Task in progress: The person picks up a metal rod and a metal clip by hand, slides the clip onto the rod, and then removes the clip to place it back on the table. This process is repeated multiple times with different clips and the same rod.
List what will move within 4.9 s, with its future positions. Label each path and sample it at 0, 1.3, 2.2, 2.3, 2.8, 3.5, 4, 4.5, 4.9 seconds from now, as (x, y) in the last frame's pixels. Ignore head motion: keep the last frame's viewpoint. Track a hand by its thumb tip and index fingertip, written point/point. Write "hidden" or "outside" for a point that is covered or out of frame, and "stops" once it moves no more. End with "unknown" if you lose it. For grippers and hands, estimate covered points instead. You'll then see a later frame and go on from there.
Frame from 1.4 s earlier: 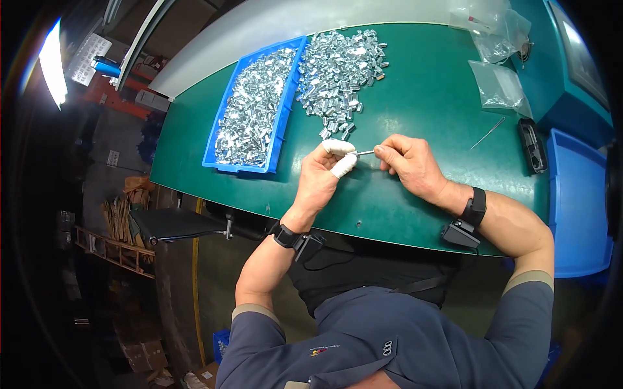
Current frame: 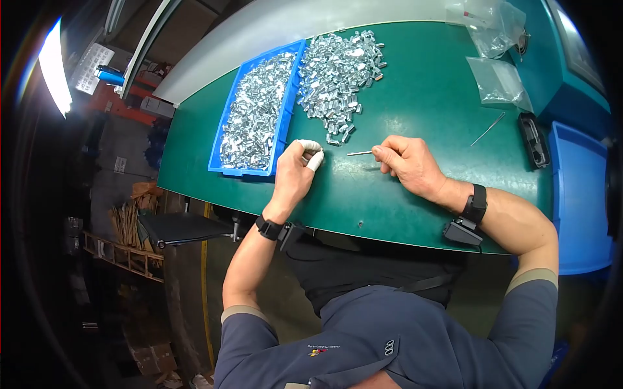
thin metal rod: (363, 153) (364, 151) (362, 157) (364, 157) (371, 160) (370, 162) (373, 143) (368, 157) (369, 151)
small silver metal clip: hidden (334, 142) (340, 160) (346, 161) (356, 165) (366, 163) hidden hidden hidden
small silver metal clip: hidden hidden (336, 142) (336, 142) (336, 142) (336, 142) (336, 142) (341, 141) (354, 156)
left hand: (321, 154)/(319, 150) (296, 134)/(291, 120) (339, 166)/(338, 156) (346, 169)/(345, 157) (357, 169)/(358, 161) (372, 168)/(371, 161) (263, 125)/(257, 113) (341, 148)/(341, 141) (346, 155)/(351, 150)
right hand: (376, 149)/(381, 162) (379, 146)/(384, 166) (376, 154)/(379, 161) (376, 153)/(379, 161) (378, 149)/(385, 170) (375, 158)/(380, 170) (384, 134)/(387, 155) (379, 146)/(383, 160) (382, 142)/(382, 153)

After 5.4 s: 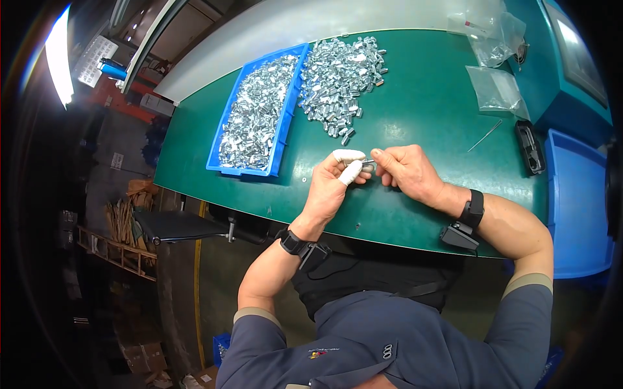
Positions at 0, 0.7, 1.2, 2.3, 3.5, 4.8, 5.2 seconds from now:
thin metal rod: (368, 161) (368, 153) (366, 156) (364, 161) (376, 185) (368, 169) (370, 174)
small silver metal clip: hidden hidden hidden (343, 162) (360, 188) (346, 171) (355, 175)
left hand: (360, 165)/(363, 156) (266, 108)/(262, 94) (309, 120)/(317, 104) (343, 164)/(343, 152) (359, 191)/(359, 184) (344, 177)/(344, 169) (356, 182)/(354, 173)
right hand: (374, 155)/(380, 175) (379, 144)/(380, 162) (378, 146)/(379, 163) (377, 152)/(379, 163) (385, 178)/(389, 187) (382, 166)/(384, 174) (381, 169)/(386, 180)

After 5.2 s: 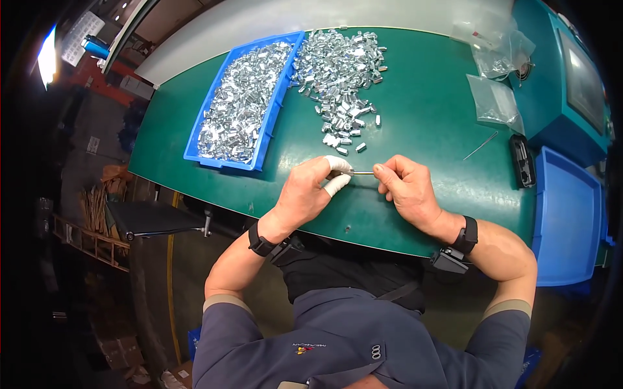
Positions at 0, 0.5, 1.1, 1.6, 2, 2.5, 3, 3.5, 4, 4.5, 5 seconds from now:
thin metal rod: (363, 173) (356, 170) (337, 169) (348, 168) (349, 176) (354, 178) (360, 178) (360, 177) (358, 173) (357, 175) (359, 166)
small silver metal clip: hidden hidden (304, 148) (318, 161) (333, 174) (343, 177) (353, 178) (355, 180) hidden hidden hidden
small silver metal clip: hidden hidden hidden hidden hidden hidden hidden hidden hidden (322, 124) (338, 167)
left hand: (347, 180)/(347, 171) (280, 136)/(278, 128) (304, 155)/(305, 142) (329, 173)/(329, 165) (333, 180)/(334, 169) (341, 184)/(353, 170) (352, 187)/(359, 170) (356, 191)/(363, 170) (242, 101)/(240, 87) (320, 129)/(318, 121) (339, 174)/(339, 165)
right hand: (375, 168)/(378, 180) (371, 167)/(374, 181) (354, 167)/(359, 177) (364, 169)/(364, 172) (364, 178)/(370, 182) (366, 178)/(373, 188) (370, 175)/(372, 180) (367, 177)/(372, 189) (373, 163)/(376, 181) (372, 167)/(375, 183) (375, 163)/(373, 170)

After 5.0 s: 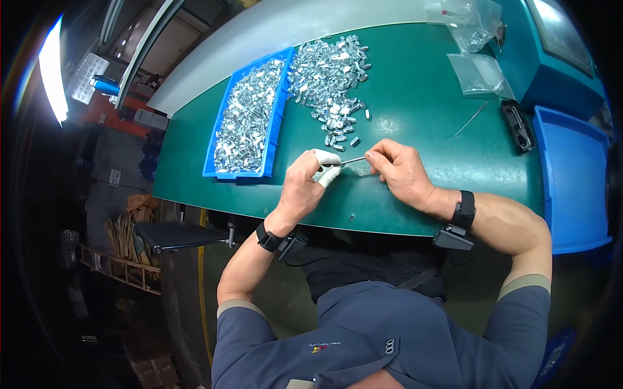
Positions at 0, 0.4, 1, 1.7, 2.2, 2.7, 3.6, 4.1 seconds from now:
thin metal rod: (354, 159) (356, 166) (353, 157) (352, 163) (351, 160) (344, 180) (346, 175) (345, 171)
small silver metal clip: (336, 164) (350, 166) hidden hidden hidden hidden hidden hidden
small silver metal clip: hidden hidden (325, 131) (339, 163) hidden hidden hidden hidden
left hand: (338, 170)/(336, 161) (349, 171)/(349, 163) (321, 136)/(321, 125) (338, 166)/(337, 157) (328, 157)/(327, 150) (366, 138)/(370, 116) (357, 125)/(356, 116) (362, 130)/(367, 121)
right hand: (368, 154)/(369, 162) (364, 161)/(374, 180) (367, 153)/(372, 173) (364, 160)/(370, 170) (365, 157)/(371, 175) (357, 176)/(370, 185) (358, 172)/(369, 182) (357, 170)/(368, 181)

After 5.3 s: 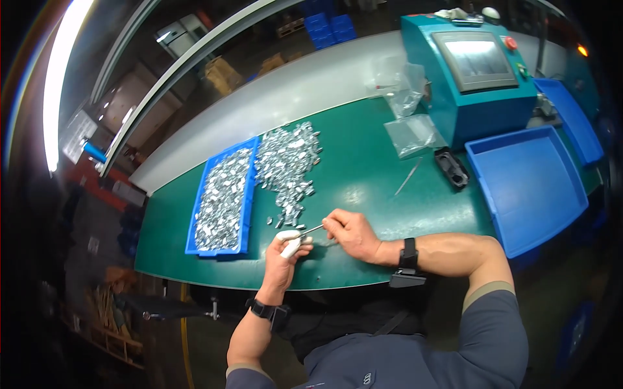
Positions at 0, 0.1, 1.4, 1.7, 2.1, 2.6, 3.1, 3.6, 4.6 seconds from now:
thin metal rod: (311, 230) (312, 228) (319, 238) (309, 241) (311, 238) (313, 237) (324, 242) (317, 238) (318, 241)
small silver metal clip: (297, 237) (298, 235) (311, 240) hidden hidden hidden hidden hidden hidden
small silver metal clip: hidden hidden (275, 226) (275, 226) (278, 225) (291, 236) (301, 243) hidden hidden
small silver metal clip: (270, 221) (270, 221) (270, 221) (270, 221) (270, 221) (270, 221) (270, 221) (270, 221) (310, 241)
left hand: (297, 240)/(298, 234) (296, 241)/(298, 234) (310, 242)/(310, 237) (237, 215)/(233, 210) (279, 230)/(275, 223) (299, 245)/(295, 238) (316, 247)/(312, 240) (271, 220)/(264, 216) (312, 248)/(311, 241)
right hand: (326, 219)/(329, 227) (323, 220)/(326, 228) (322, 232)/(330, 238) (319, 232)/(326, 237) (321, 234)/(329, 238) (324, 233)/(331, 235) (329, 236)/(339, 244) (326, 233)/(334, 239) (321, 237)/(334, 245)

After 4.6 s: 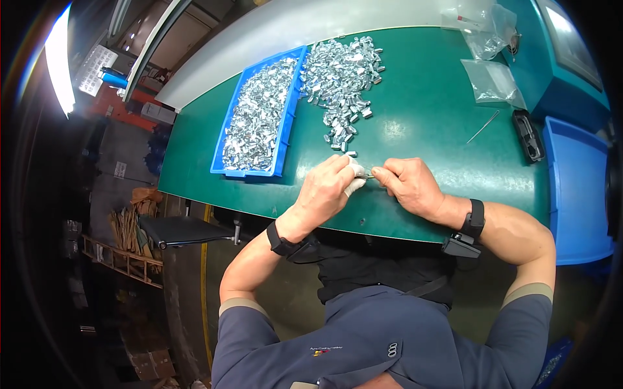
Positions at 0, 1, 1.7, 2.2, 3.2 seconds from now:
thin metal rod: (369, 175) (365, 163) (367, 164) (369, 170) (364, 161)
small silver metal clip: hidden (332, 130) (352, 163) (364, 171) hidden
left hand: (361, 183)/(362, 174) (328, 135)/(326, 129) (351, 167)/(353, 158) (358, 178)/(360, 169) (317, 153)/(317, 144)
right hand: (374, 172)/(387, 183) (380, 162)/(385, 171) (379, 160)/(384, 174) (377, 165)/(385, 184) (378, 160)/(383, 173)

